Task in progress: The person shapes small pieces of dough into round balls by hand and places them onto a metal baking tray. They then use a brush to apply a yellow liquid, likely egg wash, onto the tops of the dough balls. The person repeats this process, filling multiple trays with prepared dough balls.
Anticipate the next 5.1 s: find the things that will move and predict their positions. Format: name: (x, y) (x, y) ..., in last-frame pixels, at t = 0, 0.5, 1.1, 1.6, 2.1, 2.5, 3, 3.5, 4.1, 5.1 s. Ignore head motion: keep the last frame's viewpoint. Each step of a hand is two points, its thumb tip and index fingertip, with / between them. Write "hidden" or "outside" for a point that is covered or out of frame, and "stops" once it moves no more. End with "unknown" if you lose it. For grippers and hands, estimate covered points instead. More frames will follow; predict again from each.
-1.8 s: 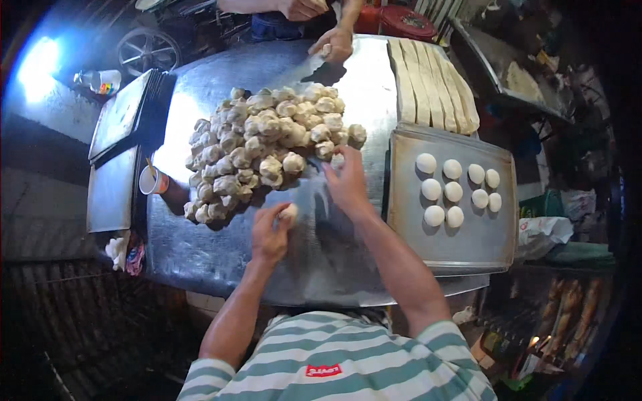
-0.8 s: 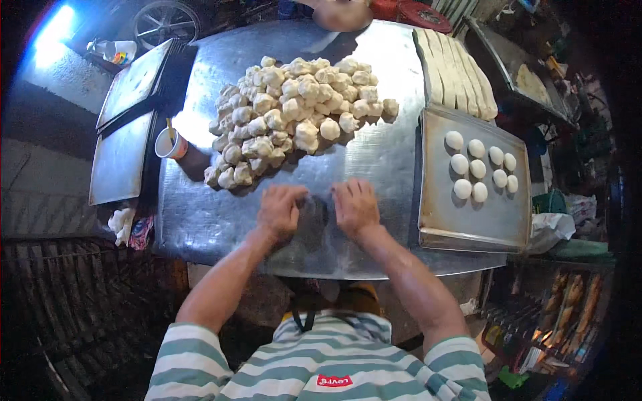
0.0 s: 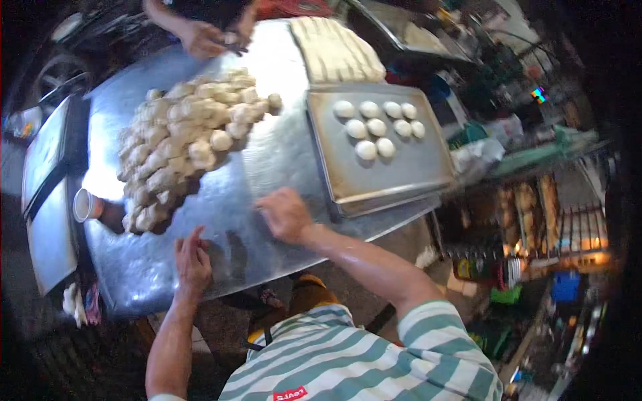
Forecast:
small dough ball: hidden hidden hidden hidden hidden (196, 219) (211, 229) (211, 228) (245, 221) (409, 147)
small dough ball: hidden hidden hidden hidden hidden (258, 174) (267, 183) (268, 173) (316, 213) (423, 147)
left hand: (192, 242)/(196, 220) (199, 232)/(201, 209) (198, 206)/(202, 185) (194, 208)/(196, 192) (213, 219)/(214, 200) (204, 211)/(196, 207) (208, 194)/(189, 173) (210, 189)/(188, 169) (242, 228)/(230, 213) (336, 145)/(331, 133)
right hand: (263, 207)/(257, 201) (254, 206)/(248, 200) (246, 179)/(242, 173) (249, 184)/(243, 176) (252, 190)/(243, 178) (254, 174)/(253, 164) (259, 171)/(260, 167) (250, 117)/(258, 117) (325, 218)/(320, 197) (427, 130)/(429, 120)

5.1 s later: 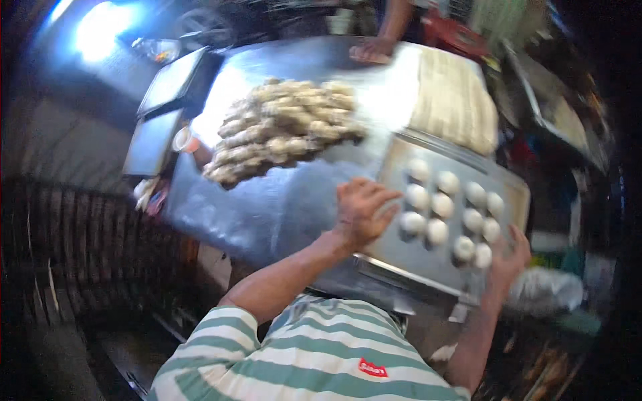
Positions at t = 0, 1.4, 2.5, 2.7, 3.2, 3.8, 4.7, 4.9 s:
orange and white plastic cup: (186, 141) (389, 161) (341, 162) (347, 161) (363, 158) (291, 176) (189, 145) (189, 145)
yellow pastry brush: hidden (388, 196) (493, 251) (445, 251) (431, 253) (320, 208) hidden hidden
left hand: (385, 206)/(386, 192) (381, 184)/(384, 128) (338, 181)/(326, 129) (343, 181)/(330, 128) (363, 182)/(347, 124) (302, 202)/(263, 154) (240, 166)/(225, 154) (377, 232)/(380, 205)
right hand: (501, 238)/(511, 228) (401, 178)/(403, 173) (495, 257)/(496, 255) (445, 254)/(450, 252) (457, 264)/(464, 259) (344, 228)/(349, 197) (438, 245)/(456, 224) (428, 240)/(447, 213)

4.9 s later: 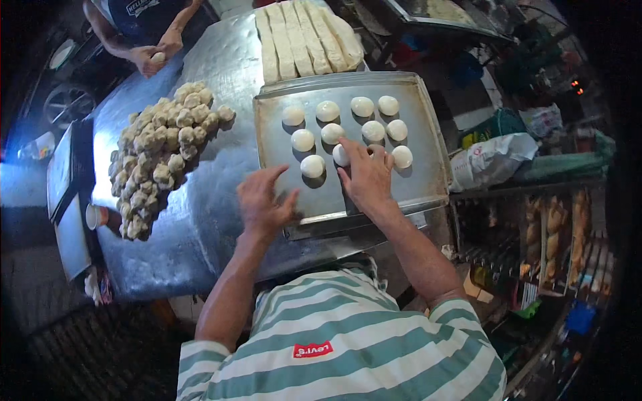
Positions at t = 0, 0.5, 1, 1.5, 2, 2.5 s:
metal baking tray: (350, 146) (350, 146) (350, 146) (354, 149) (349, 157) (319, 169)
left hand: (290, 192)/(277, 167) (311, 177)/(293, 144) (315, 143)/(289, 109) (278, 183)/(266, 160) (260, 200)/(258, 195) (244, 262)/(242, 247)
right hand: (344, 173)/(346, 139) (334, 172)/(339, 139) (335, 144)/(347, 112) (427, 166)/(441, 150) (442, 167)/(446, 161) (442, 150)/(443, 141)

